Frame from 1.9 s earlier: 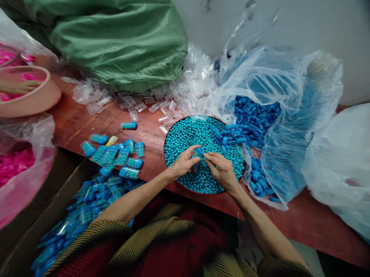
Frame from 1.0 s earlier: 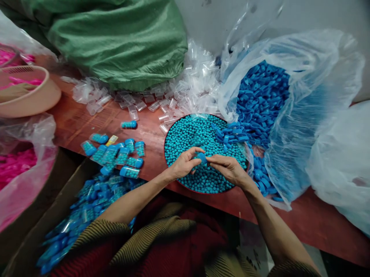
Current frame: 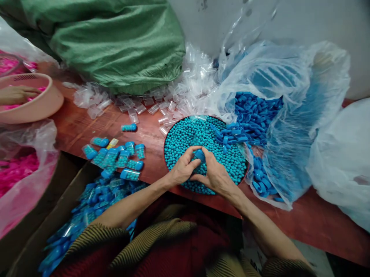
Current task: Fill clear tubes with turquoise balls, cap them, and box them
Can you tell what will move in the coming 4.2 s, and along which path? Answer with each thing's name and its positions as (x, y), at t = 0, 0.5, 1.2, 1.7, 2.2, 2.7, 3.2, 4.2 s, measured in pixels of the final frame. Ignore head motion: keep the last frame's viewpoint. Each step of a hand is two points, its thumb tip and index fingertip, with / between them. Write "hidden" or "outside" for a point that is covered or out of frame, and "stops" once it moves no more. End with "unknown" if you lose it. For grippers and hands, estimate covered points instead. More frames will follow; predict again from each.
clear tube of turquoise balls with blue cap: (199, 158) (195, 161) (138, 162) stops
clear plastic tube: hidden hidden (196, 144) (197, 149) (199, 148) (200, 151) (202, 153) (198, 158)
blue plastic cap: hidden hidden hidden (218, 146) (204, 148) (204, 149) (205, 151) (200, 155)
left hand: (200, 161)/(202, 151) (200, 161)/(200, 157) (179, 151)/(179, 146) (198, 151)/(198, 150) (198, 148)/(198, 151) (200, 154)/(202, 146) (202, 156)/(204, 146) (202, 158)/(203, 150)
right hand: (190, 174)/(198, 148) (186, 172)/(194, 151) (221, 140)/(226, 141) (216, 151)/(215, 145) (208, 152)/(202, 144) (207, 152)/(203, 149) (210, 156)/(205, 150) (207, 161)/(199, 157)

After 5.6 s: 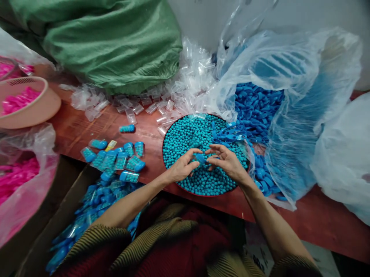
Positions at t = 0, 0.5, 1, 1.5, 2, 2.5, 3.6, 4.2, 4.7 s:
clear plastic tube: (199, 160) (198, 159) (199, 162) (175, 155) (150, 139) stops
blue plastic cap: (201, 158) (200, 157) (200, 156) (177, 153) (148, 136) stops
clear plastic tube: hidden hidden hidden hidden (196, 146) (200, 146) (199, 151) (199, 152) (200, 157)
blue plastic cap: hidden hidden hidden hidden (217, 139) (212, 142) (201, 148) (202, 152) (200, 152)
left hand: (200, 163)/(203, 153) (200, 160)/(200, 151) (203, 162)/(204, 152) (176, 157)/(177, 149) (194, 149)/(192, 144) (200, 148)/(200, 145) (204, 153)/(204, 143) (203, 157)/(203, 148) (205, 156)/(205, 147)
right hand: (209, 158)/(208, 148) (211, 154)/(208, 149) (191, 171)/(200, 149) (195, 162)/(197, 148) (218, 144)/(220, 144) (217, 148)/(212, 144) (206, 150)/(202, 149) (207, 150)/(206, 139) (191, 166)/(201, 143)

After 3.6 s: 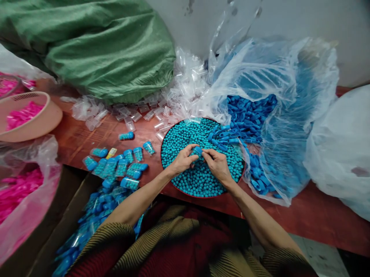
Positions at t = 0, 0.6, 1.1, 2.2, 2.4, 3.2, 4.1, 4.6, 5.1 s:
clear plastic tube: (195, 154) (195, 155) (196, 160) (141, 158) stops
blue plastic cap: (198, 151) (198, 154) (196, 155) (147, 158) stops
clear plastic tube: hidden hidden hidden (191, 144) (194, 143) (196, 149) (196, 154) (196, 152) (195, 159)
blue plastic cap: hidden hidden hidden hidden (203, 145) (204, 149) (198, 153) (198, 150) (195, 155)
left hand: (200, 156)/(200, 146) (199, 160)/(199, 151) (201, 159)/(201, 150) (190, 147)/(188, 142) (195, 146)/(194, 142) (197, 151)/(198, 148) (200, 156)/(201, 150) (200, 154)/(199, 143) (200, 157)/(200, 154)
right hand: (202, 153)/(198, 152) (203, 153)/(201, 143) (188, 169)/(197, 146) (209, 138)/(208, 136) (204, 149)/(200, 144) (206, 150)/(202, 147) (203, 159)/(199, 157) (196, 160)/(197, 145) (187, 170)/(194, 150)

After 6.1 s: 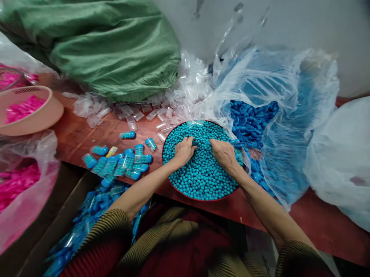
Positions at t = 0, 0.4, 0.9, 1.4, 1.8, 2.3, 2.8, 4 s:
clear plastic tube: (193, 143) (196, 145) (196, 146) (197, 148) (199, 150) (200, 153) (199, 159) (199, 162)
blue plastic cap: hidden (210, 148) (210, 149) (211, 145) (209, 149) (203, 150) (201, 156) (200, 158)
left hand: (196, 147)/(194, 141) (197, 145)/(196, 142) (198, 147)/(198, 146) (198, 150)/(198, 149) (202, 151)/(201, 148) (205, 154)/(204, 146) (204, 159)/(205, 154) (205, 162)/(205, 158)
right hand: (212, 146)/(212, 147) (212, 153)/(208, 146) (216, 156)/(210, 155) (212, 148)/(210, 148) (208, 148)/(207, 152) (210, 157)/(201, 153) (210, 164)/(200, 162) (191, 172)/(199, 153)

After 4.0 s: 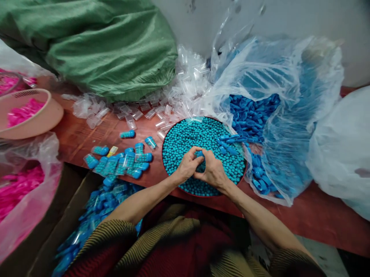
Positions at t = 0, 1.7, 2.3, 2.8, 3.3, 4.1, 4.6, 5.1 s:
handful of empty clear tubes: (188, 106) (185, 108) (188, 107) (193, 114) (197, 126) (188, 128) (191, 127) (191, 127)
clear plastic tube: hidden hidden hidden hidden hidden hidden (192, 148) (199, 156)
left hand: (205, 158)/(205, 154) (168, 113)/(166, 110) (179, 102)/(178, 101) (193, 113)/(192, 105) (195, 132)/(196, 122) (191, 150)/(193, 147) (192, 152)/(194, 148) (199, 160)/(203, 148)
right hand: (191, 169)/(198, 149) (197, 101)/(194, 99) (195, 104)/(193, 102) (195, 115)/(192, 113) (198, 130)/(195, 130) (193, 134)/(190, 129) (211, 147)/(207, 141) (203, 164)/(199, 160)

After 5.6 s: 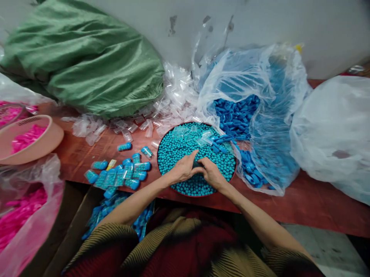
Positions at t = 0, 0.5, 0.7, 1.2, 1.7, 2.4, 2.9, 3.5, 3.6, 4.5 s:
clear plastic tube: (197, 163) (190, 161) (192, 162) (190, 161) (188, 161) (190, 161) (189, 162) (188, 161) (189, 163) (193, 162)
left hand: (200, 169)/(198, 152) (191, 174)/(196, 166) (191, 173)/(195, 161) (196, 168)/(194, 157) (185, 171)/(189, 156) stops
right hand: (199, 167)/(195, 167) (209, 144)/(204, 137) (209, 143)/(206, 137) (194, 160)/(193, 158) (195, 149)/(196, 144) (193, 157)/(188, 152) (193, 148)/(188, 144) (191, 152)/(188, 153) (192, 153)/(188, 154) (198, 151)/(190, 149)

